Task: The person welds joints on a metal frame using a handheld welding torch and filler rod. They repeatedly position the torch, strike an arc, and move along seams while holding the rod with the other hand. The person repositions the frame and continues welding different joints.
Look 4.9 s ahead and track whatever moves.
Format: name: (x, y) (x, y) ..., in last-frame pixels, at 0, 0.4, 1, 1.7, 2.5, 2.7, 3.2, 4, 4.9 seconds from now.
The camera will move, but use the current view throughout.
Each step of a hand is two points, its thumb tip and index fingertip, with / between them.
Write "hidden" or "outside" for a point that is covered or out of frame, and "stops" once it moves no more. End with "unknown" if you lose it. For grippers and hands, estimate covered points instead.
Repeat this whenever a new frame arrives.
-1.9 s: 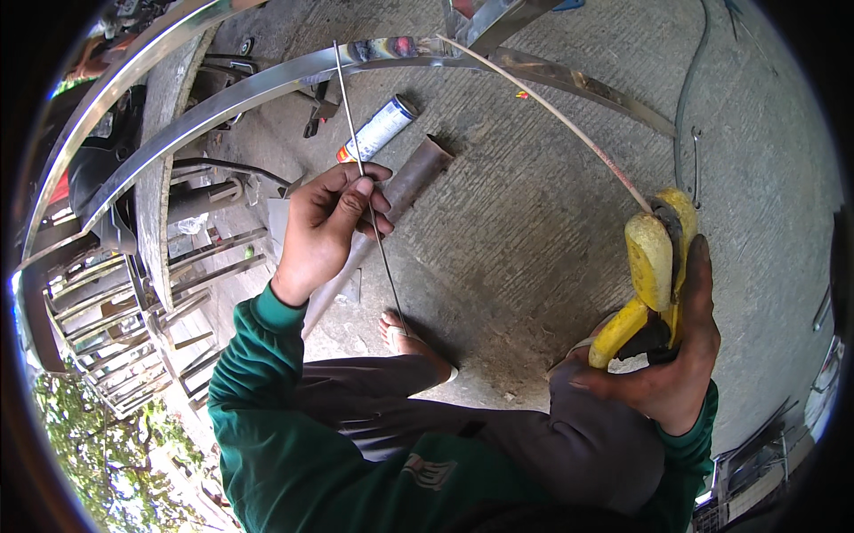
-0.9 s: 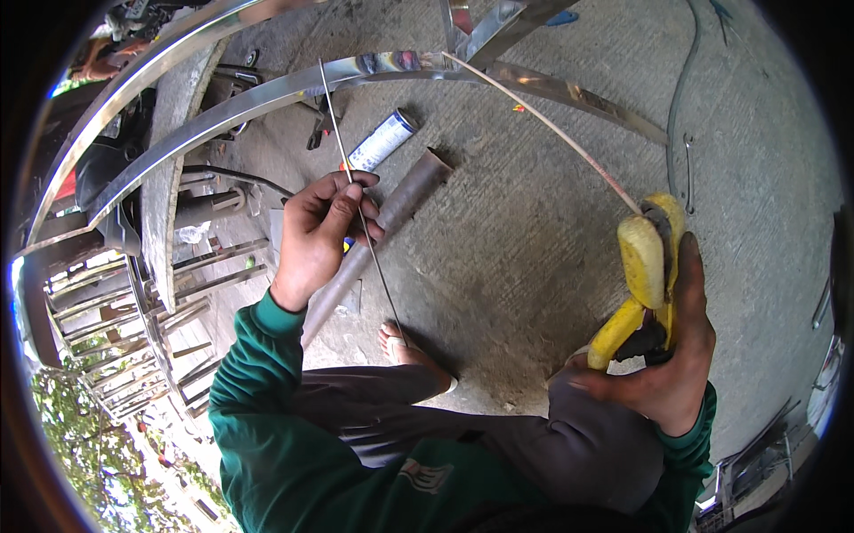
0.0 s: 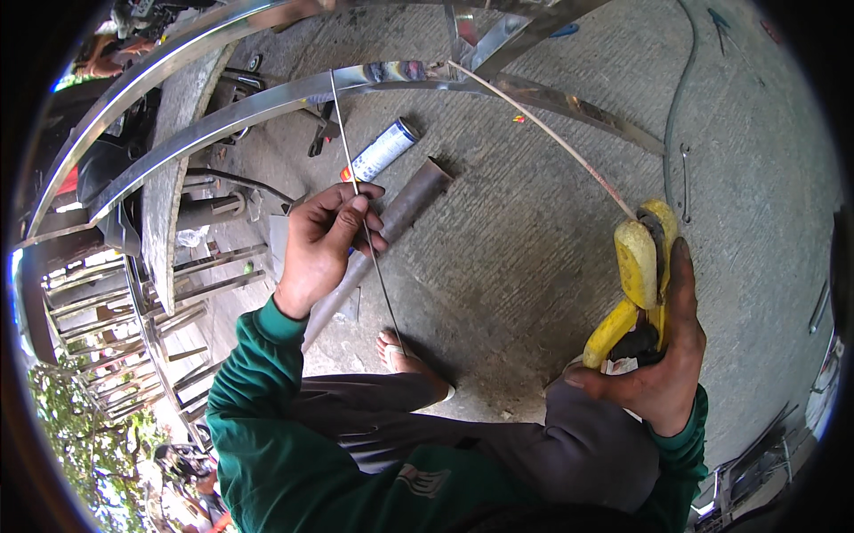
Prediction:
yellow welding electrode holder: (642, 282) (643, 283) (646, 284) (669, 276) (634, 281) (634, 284) (638, 288) (663, 281) (643, 285)

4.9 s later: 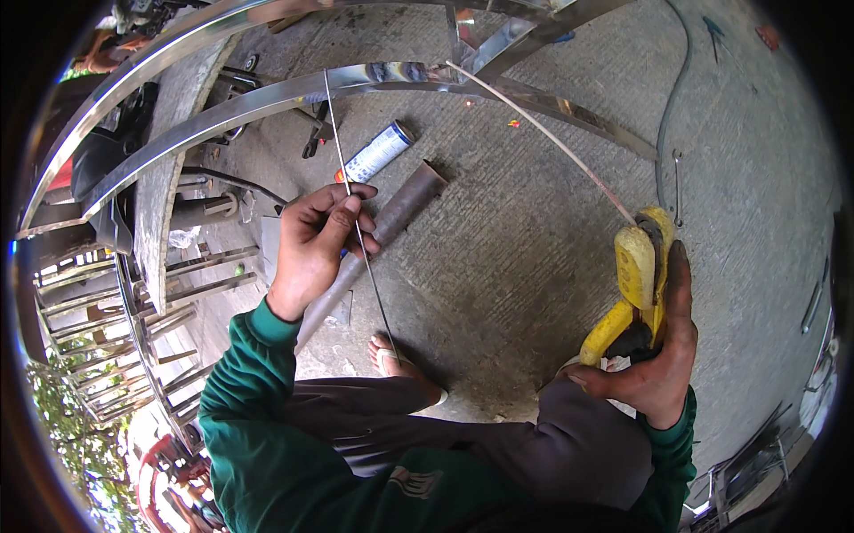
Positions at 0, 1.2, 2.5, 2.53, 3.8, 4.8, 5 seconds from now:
yellow welding electrode holder: (640, 285) (648, 294) (651, 298) (650, 296) (641, 287) stops

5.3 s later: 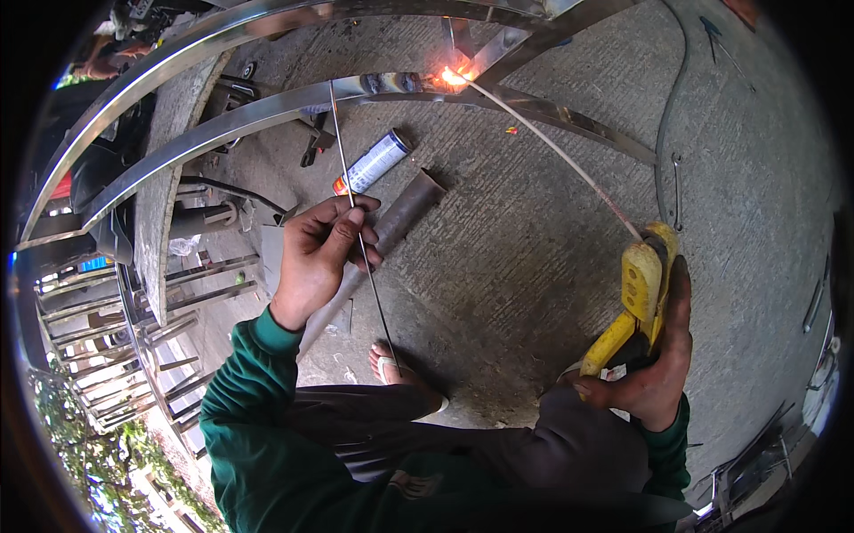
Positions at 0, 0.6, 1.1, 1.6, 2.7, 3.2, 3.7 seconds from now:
thin metal filler rod: (379, 240) (422, 265) (456, 237) stops
right hand: (578, 381)/(673, 253) (582, 377)/(692, 249) (585, 389)/(684, 260) (587, 389)/(682, 259) (586, 388)/(672, 253) (584, 384)/(676, 250) (584, 385)/(670, 253)

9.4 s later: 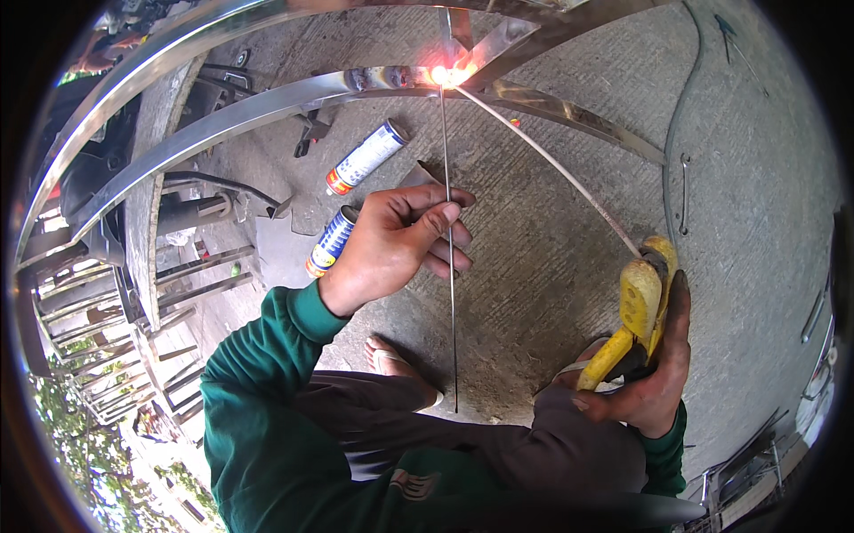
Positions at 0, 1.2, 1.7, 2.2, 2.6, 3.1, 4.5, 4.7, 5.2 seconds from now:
thin metal filler rod: (451, 245) (448, 244) (447, 251) (445, 247) (445, 245) (442, 245) (436, 247) stops
left hand: (451, 206)/(468, 204) (451, 211)/(461, 204) (449, 220)/(465, 215) (446, 214)/(463, 207) (445, 212)/(462, 209) (450, 213)/(463, 207) (439, 225)/(454, 222) stops
right hand: (576, 405)/(662, 270) (570, 401)/(664, 270) (568, 400)/(673, 265) (572, 400)/(665, 265) (570, 400)/(655, 267) (562, 396)/(654, 260) (563, 399)/(658, 256) (565, 396)/(655, 259) (562, 394)/(661, 251)

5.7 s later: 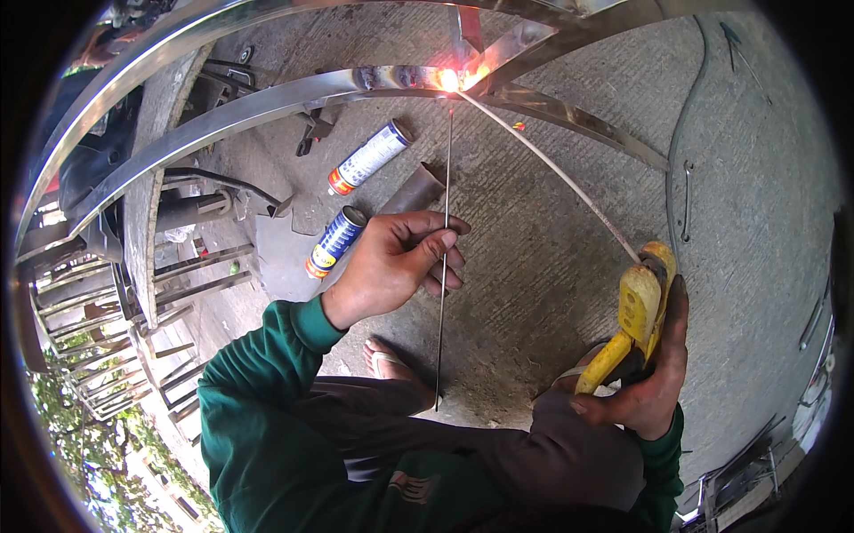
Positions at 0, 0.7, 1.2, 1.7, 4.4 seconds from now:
yellow welding electrode holder: (639, 317) (639, 308) (679, 356) (760, 405) hidden
thin metal filler rod: (446, 257) (440, 252) (420, 229) hidden hidden
left hand: (449, 234)/(464, 233) (445, 231)/(461, 226) (426, 231)/(436, 225) unknown
right hand: (574, 407)/(661, 275) (569, 400)/(666, 271) (630, 437)/(706, 309) (729, 459)/(793, 375) unknown

